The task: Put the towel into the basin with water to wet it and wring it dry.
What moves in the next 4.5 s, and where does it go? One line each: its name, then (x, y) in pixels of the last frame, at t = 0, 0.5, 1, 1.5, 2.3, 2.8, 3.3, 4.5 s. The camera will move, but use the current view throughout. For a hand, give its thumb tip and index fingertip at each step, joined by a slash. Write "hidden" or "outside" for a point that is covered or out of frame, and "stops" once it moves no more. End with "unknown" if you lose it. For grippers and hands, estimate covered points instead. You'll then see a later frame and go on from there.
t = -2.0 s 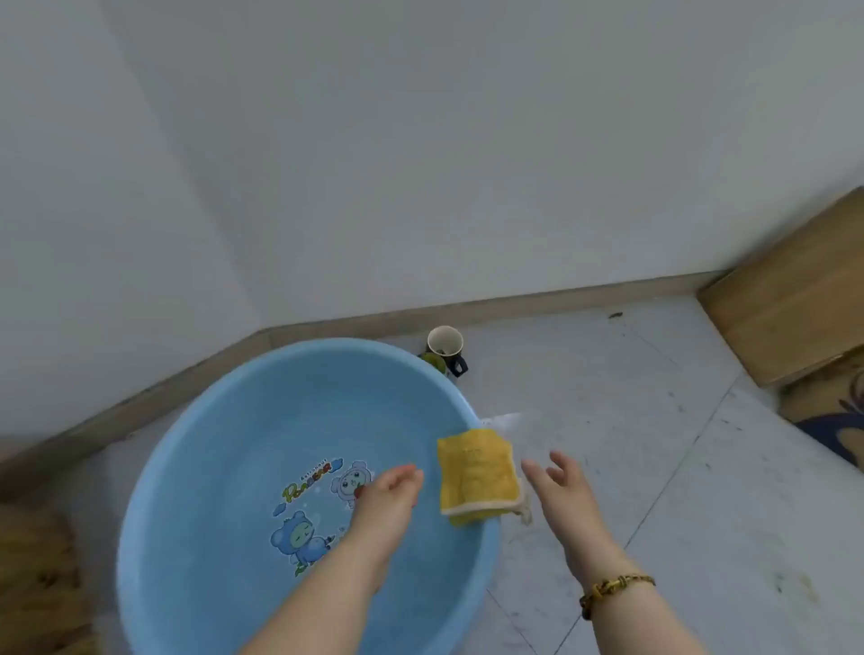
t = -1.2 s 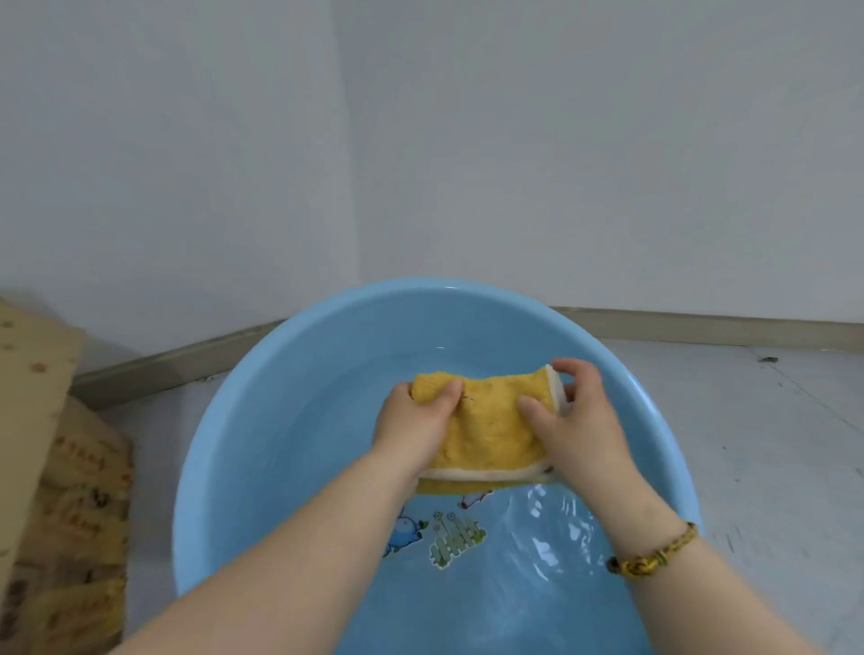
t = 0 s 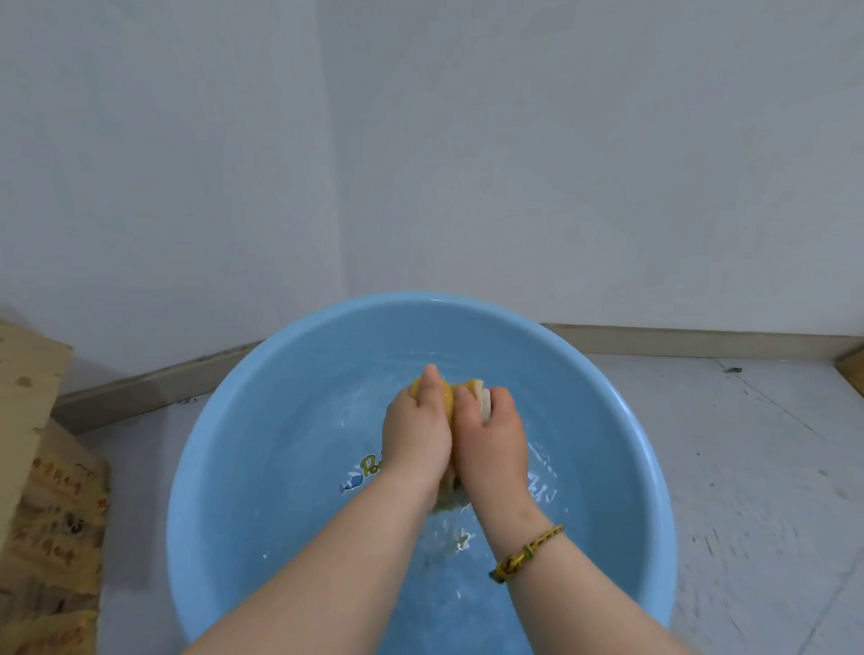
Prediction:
yellow towel with white trim: (451, 419) (443, 394) (453, 382) (446, 417) (444, 446) (457, 456) (444, 422) (442, 423)
left hand: (420, 359)/(441, 404) (471, 328)/(455, 372) (437, 341)/(465, 342) (445, 358)/(434, 360) (461, 382)/(464, 391) (452, 471)/(445, 456) (442, 346)/(470, 388) (466, 394)/(477, 377)
right hand: (457, 384)/(465, 411) (448, 413)/(426, 376) (398, 426)/(412, 383) (439, 462)/(455, 395) (471, 403)/(456, 403) (477, 464)/(464, 439) (490, 426)/(475, 403) (417, 473)/(435, 458)

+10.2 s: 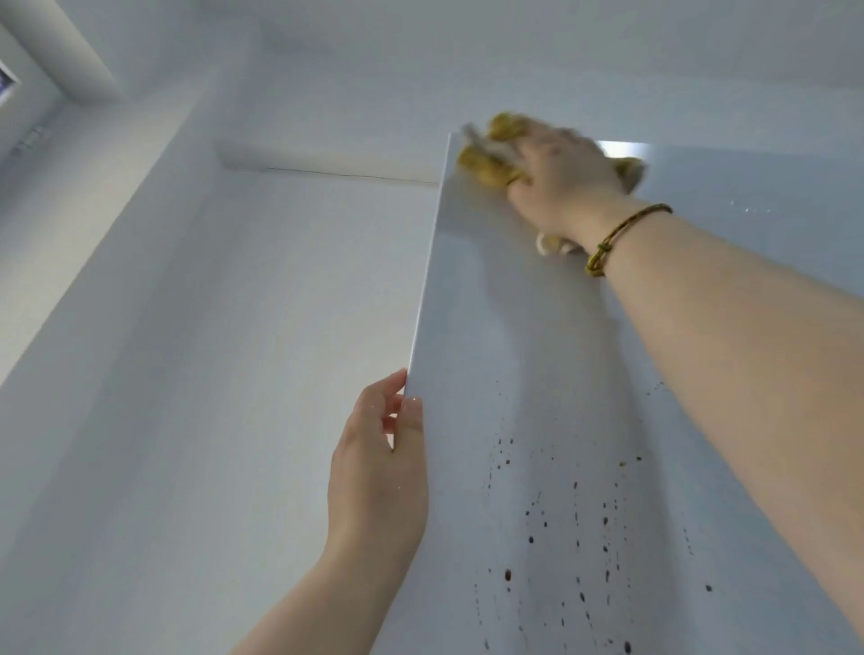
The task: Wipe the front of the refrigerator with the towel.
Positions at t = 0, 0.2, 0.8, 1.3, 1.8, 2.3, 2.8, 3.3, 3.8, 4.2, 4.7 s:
yellow towel with white trim: (540, 166) (552, 189) (564, 250) (750, 197) (847, 181) outside outside outside outside outside outside
left hand: (411, 387)/(417, 362) (410, 385)/(416, 361) (406, 388)/(409, 355) (752, 411)/(668, 336) (797, 398)/(709, 318) outside/(712, 313) outside/(697, 323) outside/(701, 320) outside/(701, 321) outside/(760, 352) outside/(793, 393)
right hand: (512, 172)/(499, 135) (505, 198)/(499, 156) (528, 268)/(508, 223) (725, 199)/(689, 159) (836, 180)/(794, 148) (860, 188)/(823, 154) outside outside outside outside outside

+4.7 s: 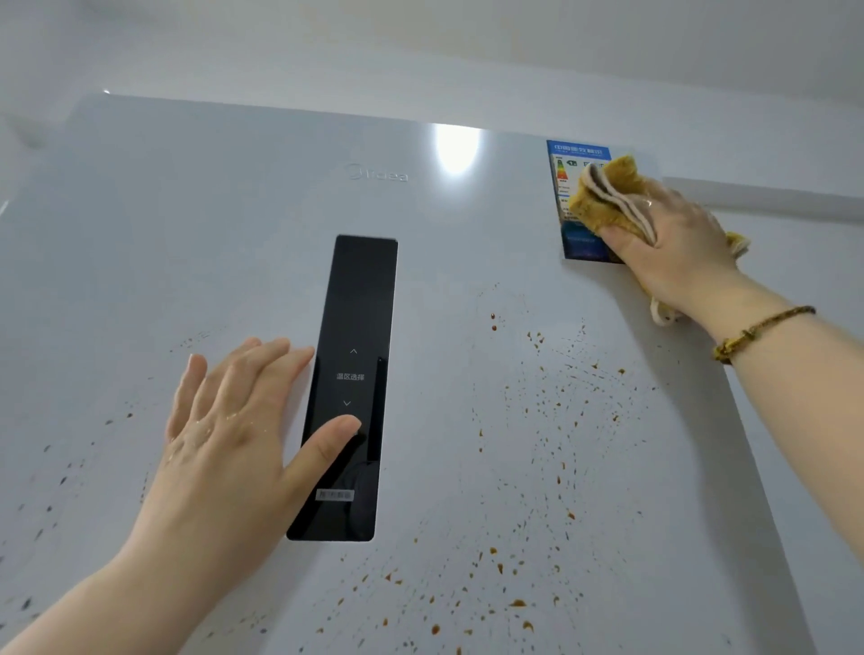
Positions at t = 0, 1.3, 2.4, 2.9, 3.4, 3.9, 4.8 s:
yellow towel with white trim: (645, 219) (538, 488) (449, 437) (365, 445) (274, 356) (250, 355) outside
left hand: (357, 416)/(319, 340) (342, 428)/(308, 339) (300, 440)/(300, 327) outside outside outside outside
right hand: (587, 226)/(598, 195) (487, 518)/(471, 450) (391, 448)/(401, 401) (307, 480)/(318, 416) (199, 370)/(251, 318) (175, 365)/(246, 320) outside

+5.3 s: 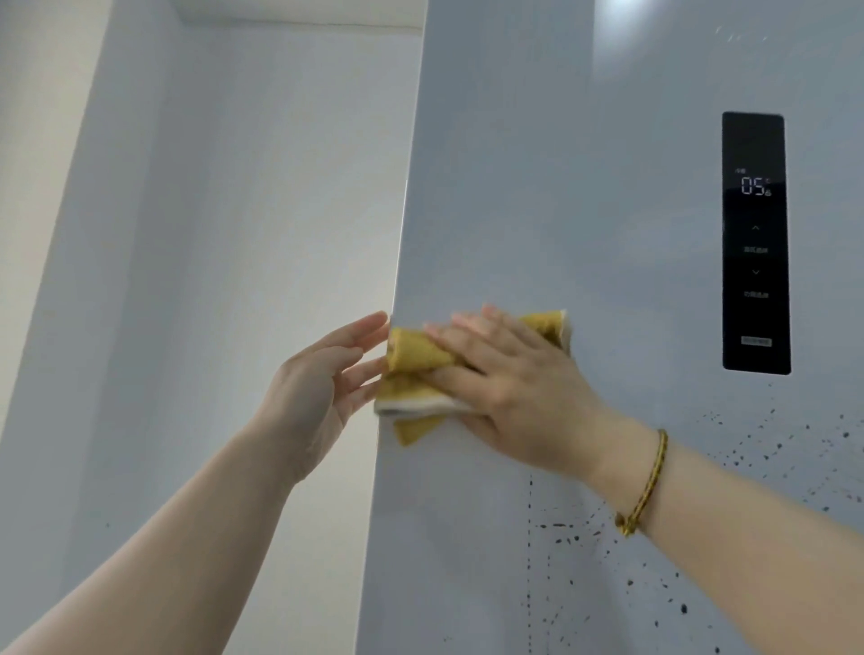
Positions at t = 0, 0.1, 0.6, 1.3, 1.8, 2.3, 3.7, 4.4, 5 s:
yellow towel with white trim: (466, 367) (502, 287) (463, 438) (603, 370) (675, 480) (756, 531) outside outside outside
left hand: (357, 356)/(387, 320) (357, 356)/(382, 312) (361, 346)/(388, 312) (435, 353)/(420, 292) (559, 403)/(510, 352) (576, 410)/(508, 354) (799, 459)/(691, 416) outside/(768, 468) outside/(762, 461)
right hand: (451, 381)/(431, 354) (475, 309)/(465, 275) (444, 435)/(429, 420) (586, 380)/(560, 350) (667, 483)/(634, 467) (745, 537)/(715, 523) outside outside outside

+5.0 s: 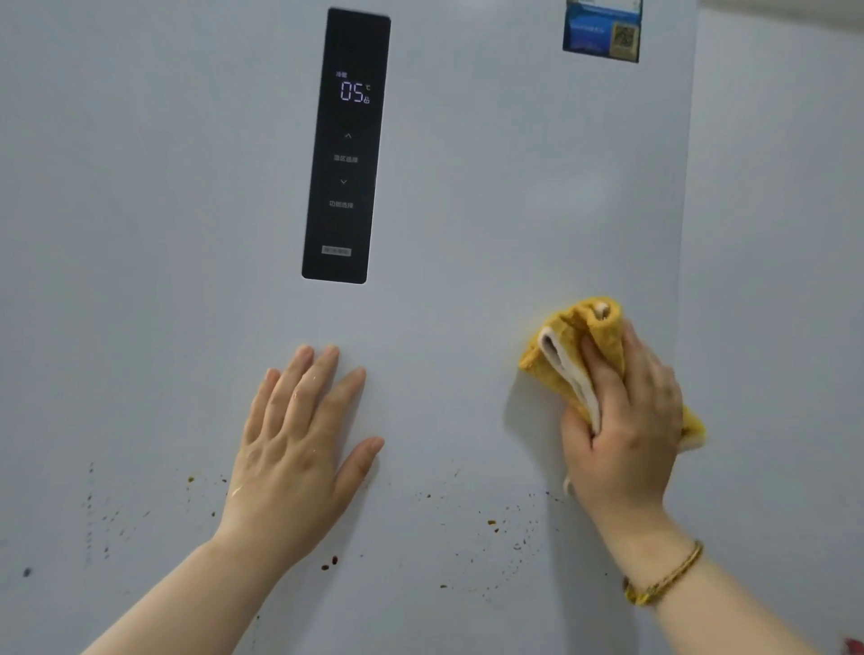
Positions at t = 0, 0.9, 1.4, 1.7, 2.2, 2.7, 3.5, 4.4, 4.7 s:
yellow towel with white trim: (603, 371) (458, 390) (289, 434) (286, 327) (182, 239) (56, 282) outside (215, 462) (240, 598)
left hand: (380, 413)/(353, 368) (265, 406)/(294, 389) (56, 427)/(54, 362) outside/(20, 376) outside outside outside outside/(7, 498) (13, 596)/(48, 490)
right hand: (575, 390)/(585, 334) (431, 398)/(419, 360) (259, 438)/(255, 410) (268, 348)/(263, 287) (144, 265)/(170, 214) (22, 309)/(43, 271) outside (192, 467)/(185, 441) (217, 598)/(216, 583)

